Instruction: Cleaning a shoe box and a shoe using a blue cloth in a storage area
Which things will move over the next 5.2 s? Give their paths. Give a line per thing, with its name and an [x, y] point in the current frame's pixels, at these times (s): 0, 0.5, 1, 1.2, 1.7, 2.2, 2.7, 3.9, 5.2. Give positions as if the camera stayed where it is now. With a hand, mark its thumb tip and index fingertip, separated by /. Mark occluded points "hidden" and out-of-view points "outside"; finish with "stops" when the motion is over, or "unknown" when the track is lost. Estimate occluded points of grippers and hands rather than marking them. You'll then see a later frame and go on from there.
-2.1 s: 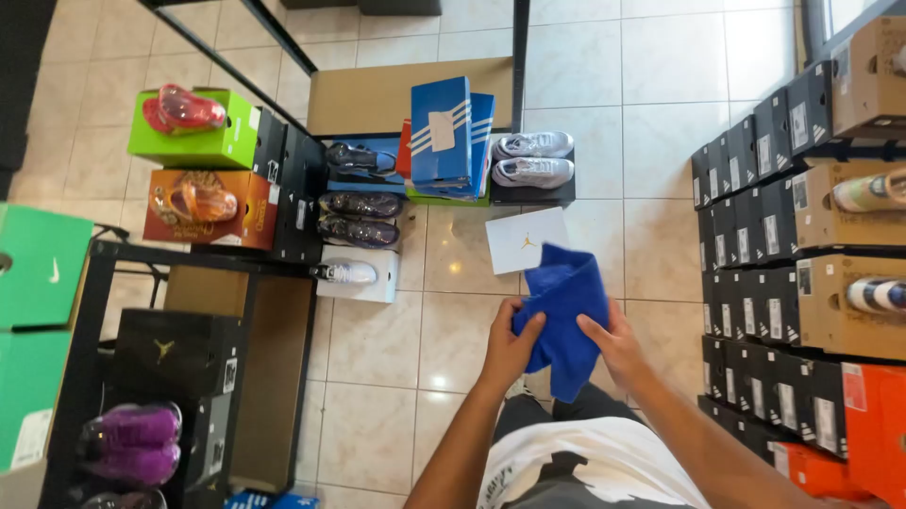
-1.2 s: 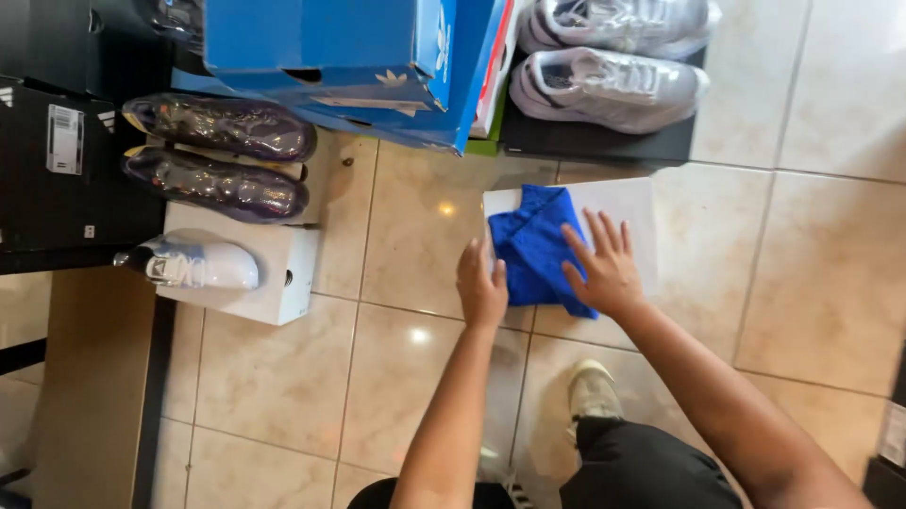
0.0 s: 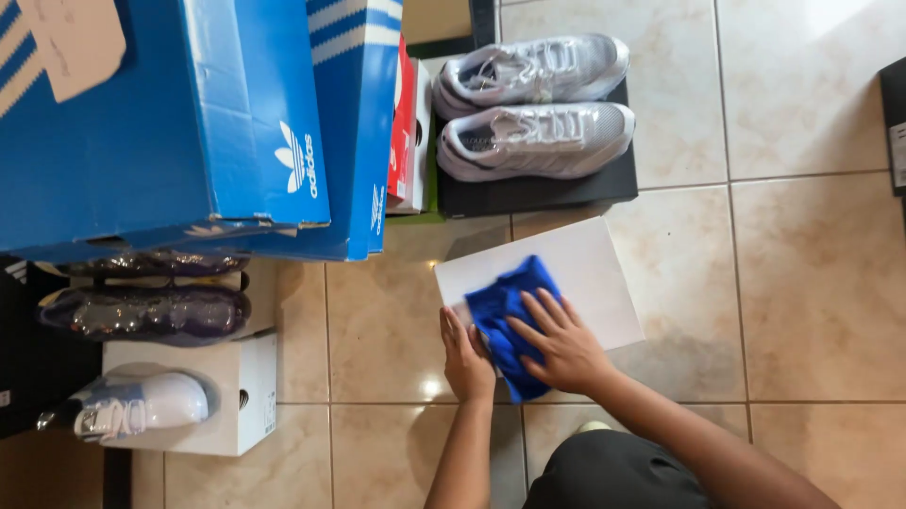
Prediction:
blue cloth: [515, 322] [508, 314] [506, 336] [595, 299] [606, 324] [608, 299] [609, 303] [487, 281] [505, 337]
right hand: [521, 360]/[507, 321] [515, 362]/[503, 320] [524, 366]/[504, 339] [603, 319]/[597, 282] [627, 312]/[616, 308] [630, 274]/[623, 269] [616, 265]/[619, 254] [459, 252]/[467, 251] [522, 337]/[502, 317]

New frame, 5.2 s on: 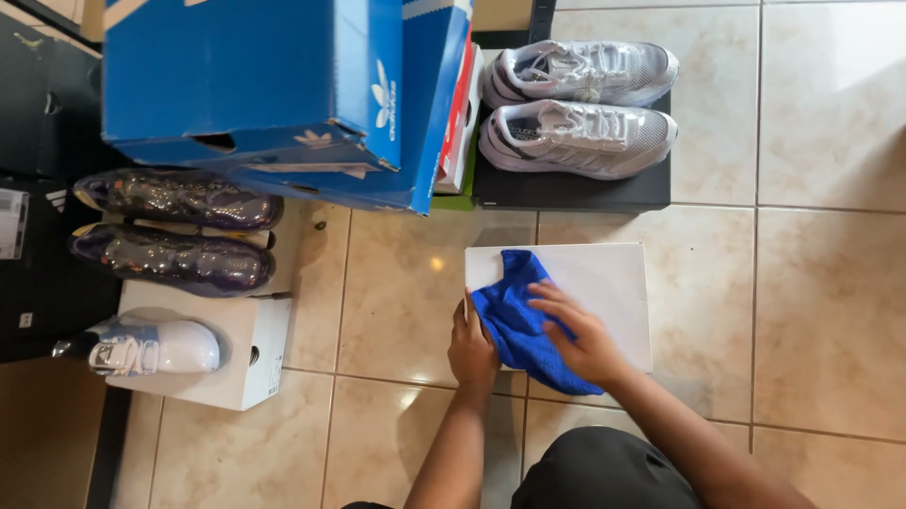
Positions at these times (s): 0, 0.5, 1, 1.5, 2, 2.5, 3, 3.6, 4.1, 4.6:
blue cloth: [527, 322] [534, 323] [514, 263] [523, 268] [470, 354] [573, 384] [518, 381] [653, 407] [628, 322] [617, 312]
left hand: [481, 320]/[466, 289] [583, 354]/[568, 314] [517, 249]/[495, 238] [540, 251]/[516, 244] [447, 335]/[462, 319] [514, 370]/[533, 352] [578, 367]/[595, 352] [614, 412]/[624, 408] [561, 308]/[551, 271] [553, 312]/[543, 278]
right hand: [543, 325]/[526, 303] [598, 315]/[608, 277] [580, 320]/[610, 277] [578, 323]/[606, 277] [575, 326]/[602, 280] [573, 321]/[599, 278] [571, 320]/[599, 277] [674, 427]/[710, 391] [630, 356]/[660, 311] [613, 276]/[630, 257]

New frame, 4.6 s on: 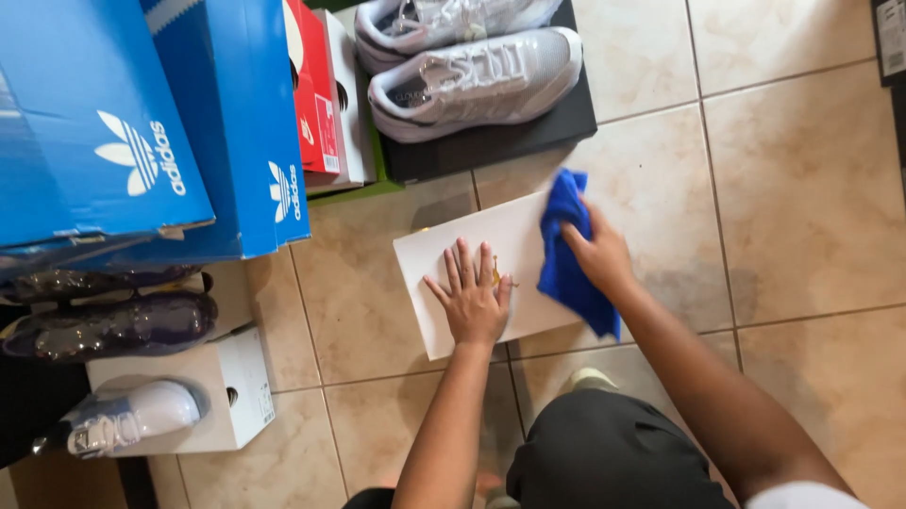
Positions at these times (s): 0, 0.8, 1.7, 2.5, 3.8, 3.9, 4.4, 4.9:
blue cloth: [573, 257] [579, 295] [481, 276] [435, 267] [413, 412] [395, 454] hidden hidden
white shoe box with gold Jordan logo: [495, 274] [502, 273] [511, 272] [502, 276] [511, 341] [512, 369] hidden hidden
left hand: [507, 277]/[487, 245] [510, 280]/[491, 248] [414, 309]/[411, 294] [425, 260]/[406, 258] [398, 381]/[414, 367] [377, 421]/[397, 401] unknown
right hand: [560, 223]/[575, 195] [562, 302]/[555, 276] [433, 320]/[409, 300] [548, 237]/[550, 200] [589, 359]/[604, 309] [613, 389]/[615, 348] unknown

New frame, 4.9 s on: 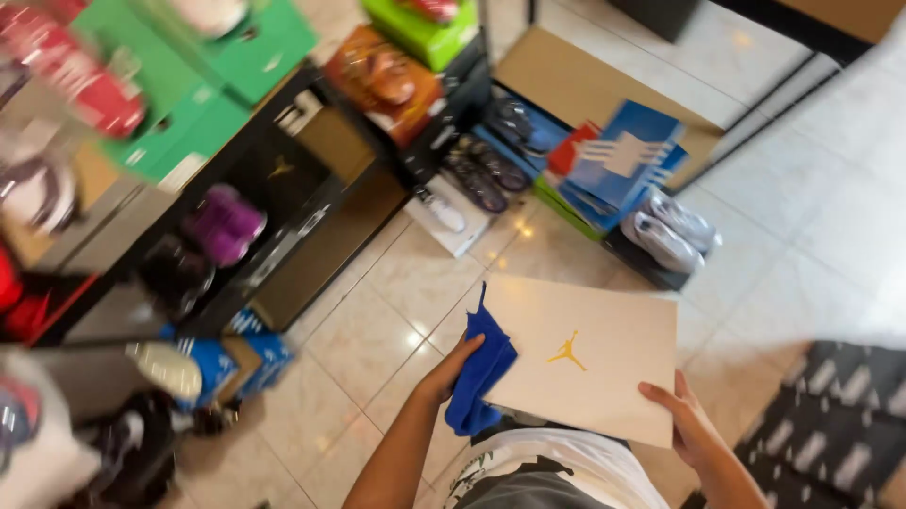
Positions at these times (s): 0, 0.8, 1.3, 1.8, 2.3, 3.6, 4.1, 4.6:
blue cloth: [480, 370] [417, 412] [378, 324] [355, 263] [342, 245] [294, 223] stops
white shoe box with gold Jordan logo: [573, 356] [405, 324] [336, 250] [303, 207] [307, 192] [280, 174] stops
left hand: [484, 334]/[489, 322] [389, 387]/[394, 380] [347, 319]/[352, 308] [351, 254]/[337, 255] [349, 241]/[330, 245] [290, 220]/[264, 209] [285, 216]/[260, 207] [290, 223]/[256, 206]
right hand: [644, 387]/[650, 368] [423, 279]/[418, 261] [348, 185]/[343, 186] [298, 143]/[285, 144] [285, 122]/[291, 126] [318, 178]/[312, 148] stops

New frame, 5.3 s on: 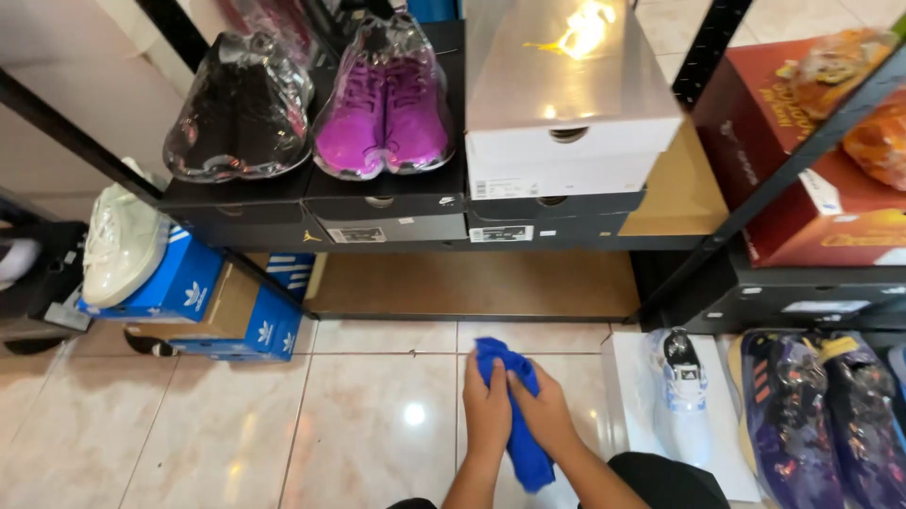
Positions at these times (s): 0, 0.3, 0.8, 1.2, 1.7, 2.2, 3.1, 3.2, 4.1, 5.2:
blue cloth: [515, 407] [507, 406] outside hidden hidden hidden hidden hidden hidden [822, 457]
left hand: [497, 356]/[488, 341] [502, 399]/[474, 378] outside unknown
right hand: [514, 366]/[509, 361] [521, 404]/[522, 396] outside unknown

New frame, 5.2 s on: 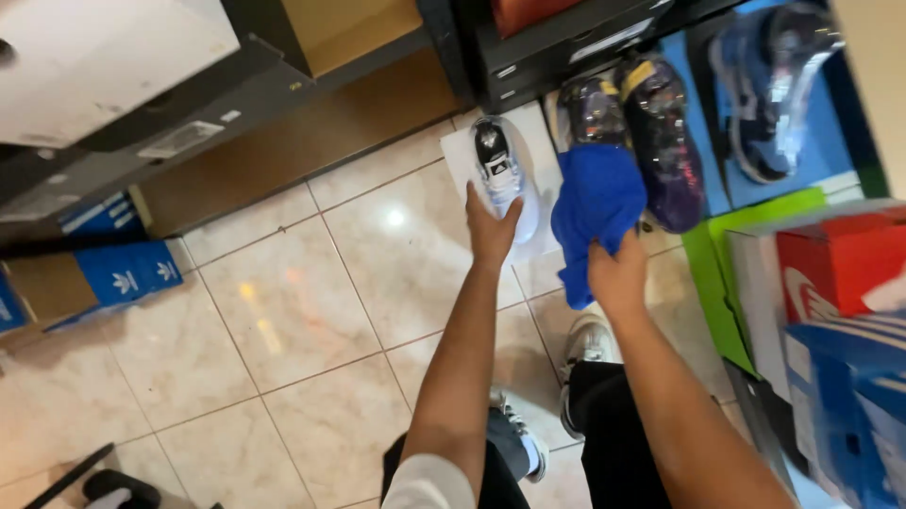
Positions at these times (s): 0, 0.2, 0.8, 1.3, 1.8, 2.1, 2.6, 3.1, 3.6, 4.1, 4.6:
blue cloth: [597, 212] [565, 187] [454, 172] [469, 144] [505, 133] [404, 227] [520, 142] [449, 200] [478, 210] [485, 171] [492, 147]
white and light blue sneaker: [503, 177] [498, 154] [474, 221] [487, 233] [487, 231] [374, 158] [440, 188] [398, 162] [478, 262] [438, 202] [466, 223]
left hand: [518, 199]/[468, 182] [520, 167]/[469, 153] [465, 189]/[453, 180] [438, 203]/[473, 198] [459, 219]/[456, 174] [373, 207]/[408, 181] [399, 202]/[403, 166] [426, 206]/[366, 187] [470, 260]/[471, 224] [404, 206]/[403, 172] [425, 200]/[447, 176]
right hand: [598, 244]/[598, 219] [593, 190]/[588, 180] [479, 225]/[460, 174] [486, 175]/[481, 122] [514, 149]/[506, 134] [438, 273]/[396, 237] [486, 182]/[481, 154] [433, 266]/[449, 196] [492, 208]/[462, 180] [482, 190]/[482, 158] [480, 160]/[477, 134]

